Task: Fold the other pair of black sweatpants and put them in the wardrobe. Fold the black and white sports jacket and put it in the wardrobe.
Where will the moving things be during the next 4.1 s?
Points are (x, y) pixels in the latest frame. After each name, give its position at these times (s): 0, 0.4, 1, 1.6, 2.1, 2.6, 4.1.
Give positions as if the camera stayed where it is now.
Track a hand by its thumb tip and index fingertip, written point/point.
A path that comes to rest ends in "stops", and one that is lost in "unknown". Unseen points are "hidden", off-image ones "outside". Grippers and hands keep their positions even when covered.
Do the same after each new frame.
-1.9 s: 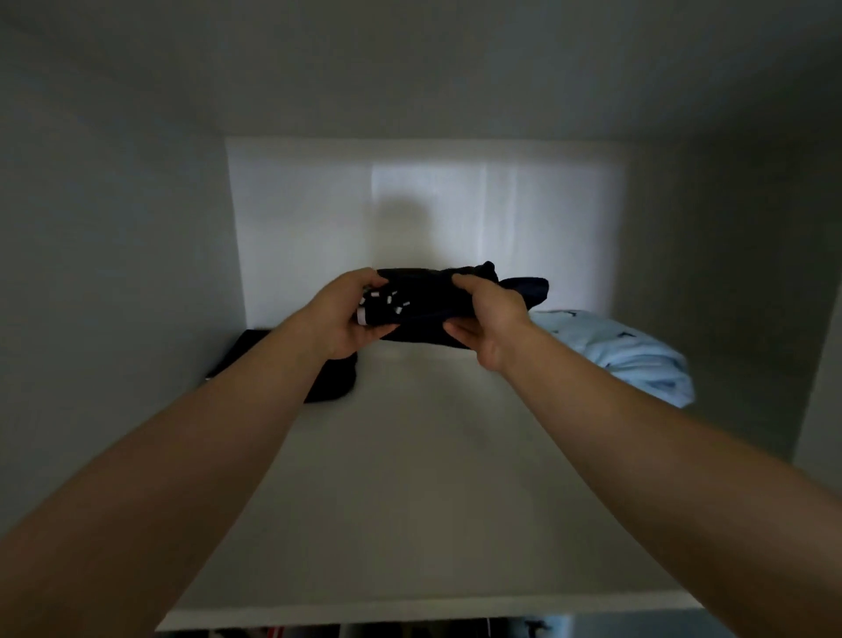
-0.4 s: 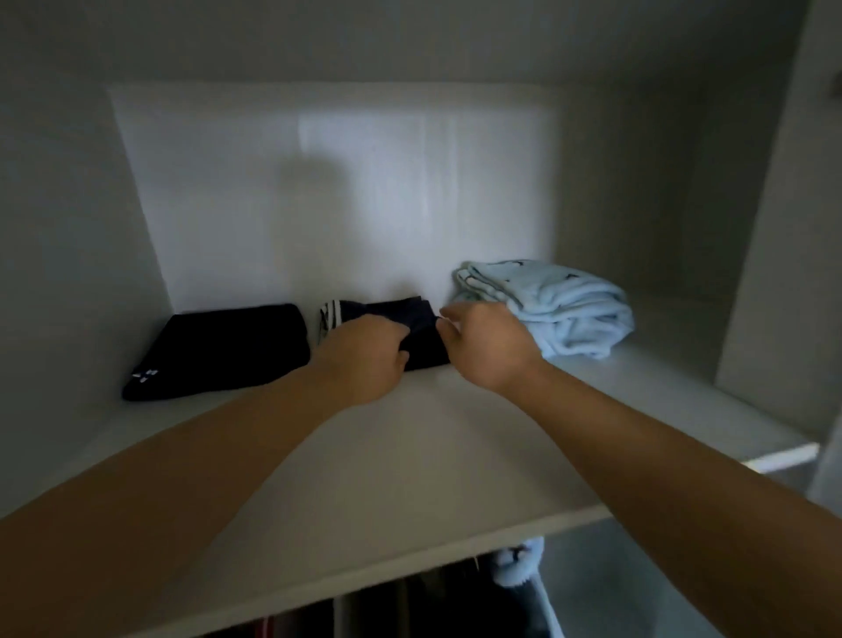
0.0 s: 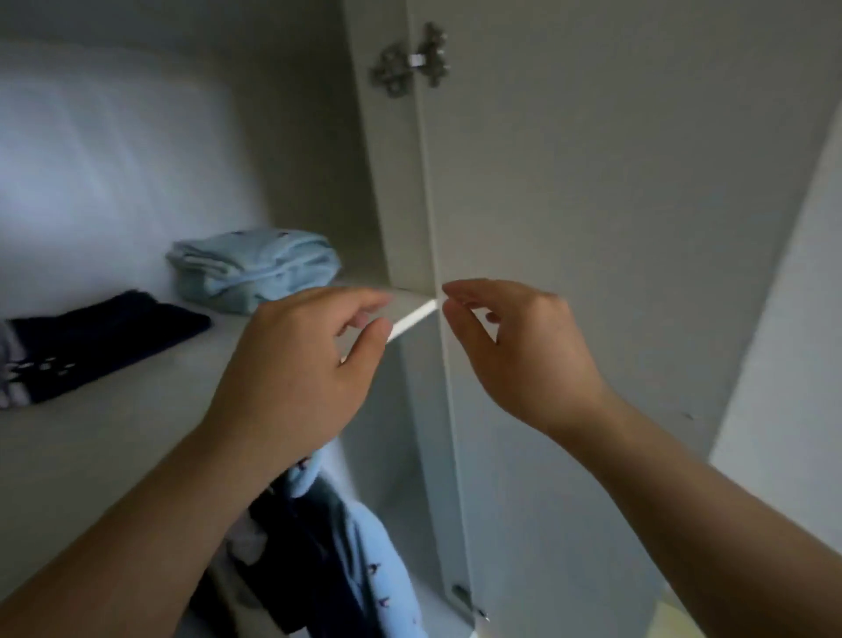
left hand: (381, 318)/(385, 299) outside unknown

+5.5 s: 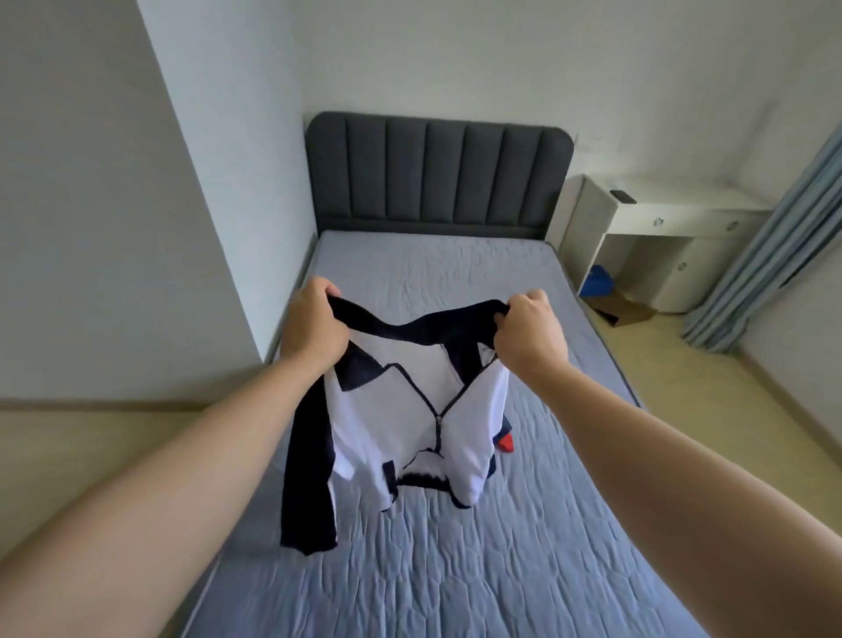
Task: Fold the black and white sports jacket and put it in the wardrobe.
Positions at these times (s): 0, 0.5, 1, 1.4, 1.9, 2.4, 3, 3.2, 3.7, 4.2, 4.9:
black and white sports jacket: (408, 408) (374, 395) (379, 429) (402, 432) (395, 428) (399, 497) (369, 548) (369, 560) (359, 562) (379, 543) (386, 535)
left hand: (323, 323)/(335, 297) (285, 293)/(301, 296) (286, 301)/(294, 318) (293, 379)/(299, 376) (305, 360)/(306, 370) (319, 477)/(308, 486) (324, 459)/(314, 468) (338, 457)/(319, 442) (413, 547)/(424, 536) (458, 501)/(455, 510) (480, 484)/(478, 505)
right hand: (505, 318)/(512, 321) (437, 359)/(456, 365) (450, 324)/(440, 333) (466, 373)/(453, 368) (461, 374)/(473, 376) (453, 446)/(460, 480) (421, 469)/(429, 464) (411, 448)/(422, 439) (456, 560)/(466, 569) (526, 498)/(518, 483) (487, 535)/(490, 532)

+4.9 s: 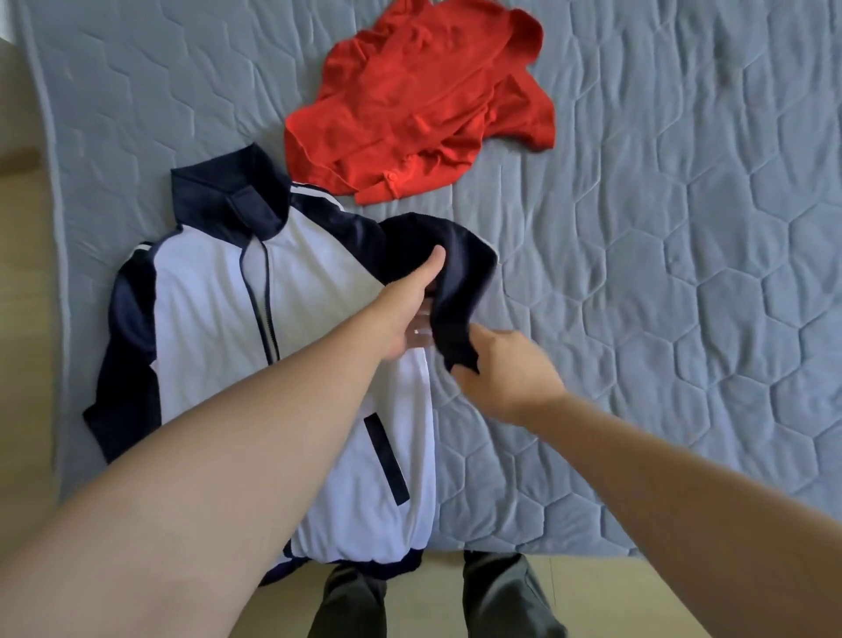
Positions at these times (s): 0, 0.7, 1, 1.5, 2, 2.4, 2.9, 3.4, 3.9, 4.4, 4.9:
black and white sports jacket: (287, 353) (264, 369) (259, 366) (279, 352) (267, 346) (273, 356) (254, 367) (262, 369) (257, 367) (258, 355) (253, 362)
left hand: (452, 250)/(455, 288) (294, 402)/(292, 409) (260, 400)/(268, 393) (338, 242)/(313, 232) (323, 270)/(294, 287) (305, 385)/(299, 398) (296, 407)/(287, 403) (279, 472)/(289, 421) (277, 468)/(295, 423) (279, 454)/(305, 421) (309, 441)/(288, 456)
right hand: (461, 362)/(469, 352) (331, 348)/(355, 348) (348, 309)/(351, 320) (368, 313)/(362, 325) (386, 314)/(391, 310) (387, 325)/(397, 313) (313, 326)/(325, 314) (282, 389)/(284, 380) (285, 324)/(274, 312) (272, 234)/(270, 219) (290, 371)/(317, 390)

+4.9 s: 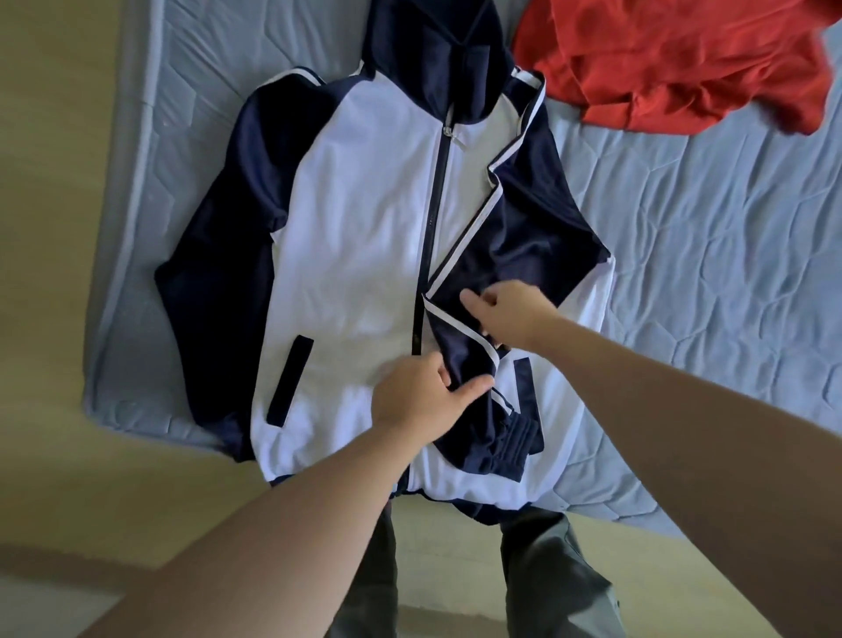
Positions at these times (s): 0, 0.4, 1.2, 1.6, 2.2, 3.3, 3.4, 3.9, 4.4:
black and white sports jacket: (421, 270) (417, 281) (416, 285) (414, 287) (426, 281) (458, 288) (471, 291) (466, 288) (420, 268)
left hand: (485, 376)/(442, 386) (387, 362)/(399, 359) (391, 375)/(352, 354) (297, 358)/(292, 342) (345, 341)/(359, 350) (531, 206)/(561, 156) (533, 188)/(561, 139) (544, 170)/(556, 139) (250, 336)/(213, 325)
right hand: (463, 292)/(483, 322) (514, 311)/(511, 311) (489, 328)/(490, 336) (562, 270)/(556, 275) (579, 253)/(577, 250) (551, 286)/(565, 242) (552, 288)/(574, 247) (562, 288)/(574, 248) (427, 334)/(429, 310)

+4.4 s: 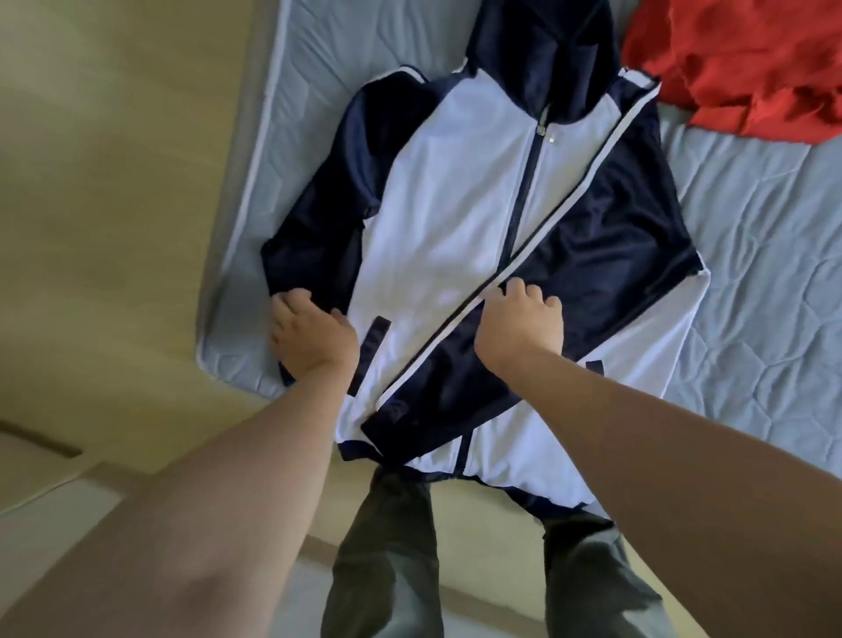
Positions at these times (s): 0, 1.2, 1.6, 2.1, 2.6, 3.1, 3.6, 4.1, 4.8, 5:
black and white sports jacket: (493, 263) (494, 278) (521, 282) (531, 279) (526, 278) (521, 273) (522, 272) (524, 262) (525, 267) (527, 269)
left hand: (333, 312)/(303, 299) (399, 220)/(403, 232) (467, 266)/(442, 242) (441, 266)/(452, 283) (408, 255)/(408, 234) (370, 208)/(369, 220) (429, 178)/(472, 114) (463, 129)/(481, 119) (392, 224)/(417, 184) (424, 235)/(435, 189)
right hand: (495, 327)/(498, 304) (405, 341)/(395, 353) (477, 350)/(481, 347) (533, 375)/(521, 366) (556, 346)/(556, 372) (551, 357)/(559, 370) (568, 373)/(575, 353) (564, 381)/(575, 360) (567, 400)/(581, 379) (589, 411)/(582, 382)

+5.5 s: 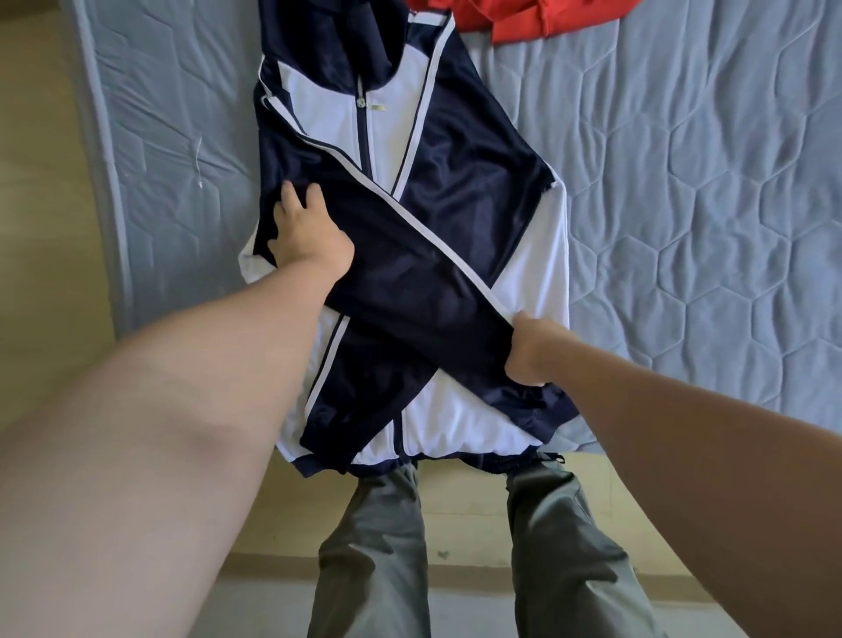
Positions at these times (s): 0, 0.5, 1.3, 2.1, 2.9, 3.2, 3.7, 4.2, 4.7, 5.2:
black and white sports jacket: (401, 237) (397, 237) (393, 244) (391, 237) (403, 340) (400, 351) (407, 350) (405, 348) (397, 340) (389, 288)
left hand: (328, 236)/(310, 191) (288, 181)/(275, 164) (225, 105)/(241, 105) (246, 103)/(248, 109) (288, 423)/(294, 419) (302, 398)/(301, 410) (302, 386)/(299, 374) (275, 336)/(242, 339) (261, 271)/(244, 270) (332, 259)/(307, 245)
right hand: (523, 362)/(520, 340) (485, 229)/(493, 199) (416, 30)/(443, 33) (420, 51)/(414, 38) (481, 406)/(481, 386) (477, 394)/(480, 381) (510, 350)/(517, 354) (503, 316)/(569, 310) (531, 286)/(542, 276) (504, 213)/(529, 236)

